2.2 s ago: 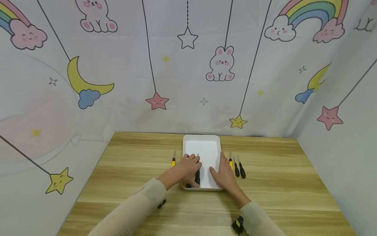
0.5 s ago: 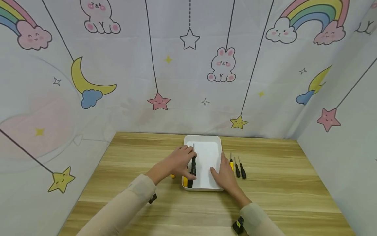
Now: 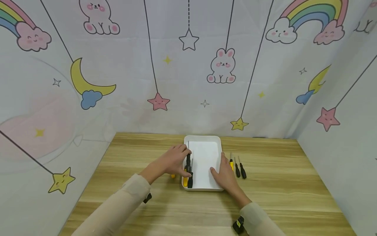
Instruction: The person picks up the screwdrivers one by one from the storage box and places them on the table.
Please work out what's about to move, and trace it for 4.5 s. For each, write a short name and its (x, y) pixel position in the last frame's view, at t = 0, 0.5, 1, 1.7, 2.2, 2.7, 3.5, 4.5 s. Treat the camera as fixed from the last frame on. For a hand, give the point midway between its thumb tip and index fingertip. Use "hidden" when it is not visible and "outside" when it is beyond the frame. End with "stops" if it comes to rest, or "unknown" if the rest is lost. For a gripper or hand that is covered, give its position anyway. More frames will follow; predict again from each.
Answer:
large black screwdriver: (188, 161) (182, 154) (175, 153) (170, 153) (168, 154) (167, 158) stops
left hand: (188, 163) (183, 159) (177, 158) (171, 159) (169, 159) (168, 162) stops

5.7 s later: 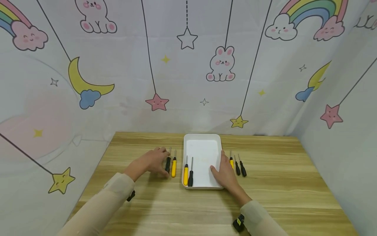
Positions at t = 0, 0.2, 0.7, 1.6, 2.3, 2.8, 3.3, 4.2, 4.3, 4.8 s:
left hand: (168, 164) (168, 162) (172, 156) (177, 156) (187, 165) (190, 170) (190, 173) (190, 176) stops

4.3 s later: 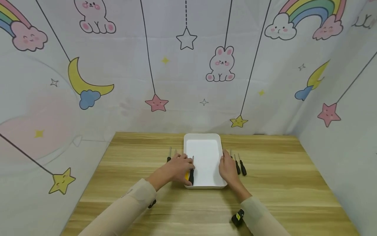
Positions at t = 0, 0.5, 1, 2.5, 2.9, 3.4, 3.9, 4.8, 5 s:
small black screwdriver: (192, 173) (192, 173) (192, 172) (194, 165) (191, 160) (187, 157) (183, 153) (176, 153) (174, 154)
left hand: (190, 176) (190, 176) (191, 175) (192, 168) (190, 163) (186, 160) (182, 157) (176, 156) (173, 157)

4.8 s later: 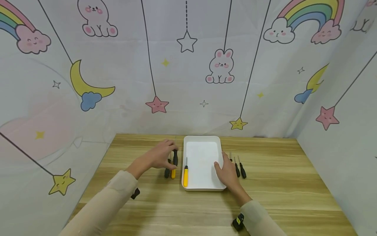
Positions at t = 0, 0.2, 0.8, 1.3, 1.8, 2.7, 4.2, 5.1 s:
small black screwdriver: (176, 155) (173, 156) (170, 156) (166, 156) (162, 158) (162, 162) (161, 165) (160, 171)
left hand: (175, 158) (173, 159) (169, 159) (166, 159) (162, 160) (161, 165) (160, 166) (167, 156)

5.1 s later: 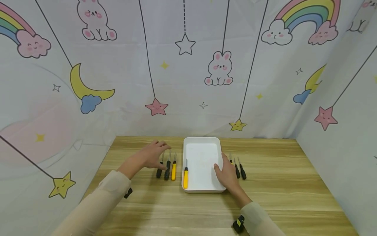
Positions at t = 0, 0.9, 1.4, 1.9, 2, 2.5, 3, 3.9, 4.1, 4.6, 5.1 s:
left hand: (167, 157) (176, 157) (182, 161) (186, 165) (186, 166) (188, 169) (186, 174) (186, 177) stops

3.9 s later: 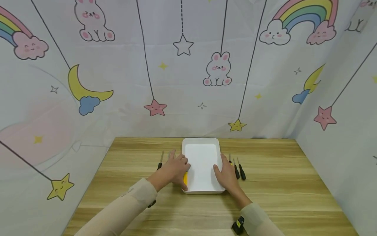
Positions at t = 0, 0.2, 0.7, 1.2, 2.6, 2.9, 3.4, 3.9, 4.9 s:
yellow-handled screwdriver: (186, 177) (186, 177) (186, 178) (187, 177) (183, 160) (181, 157) (179, 155) (176, 154) (159, 154)
left hand: (185, 178) (185, 178) (185, 178) (185, 179) (183, 161) (181, 158) (179, 156) (176, 155) (159, 155)

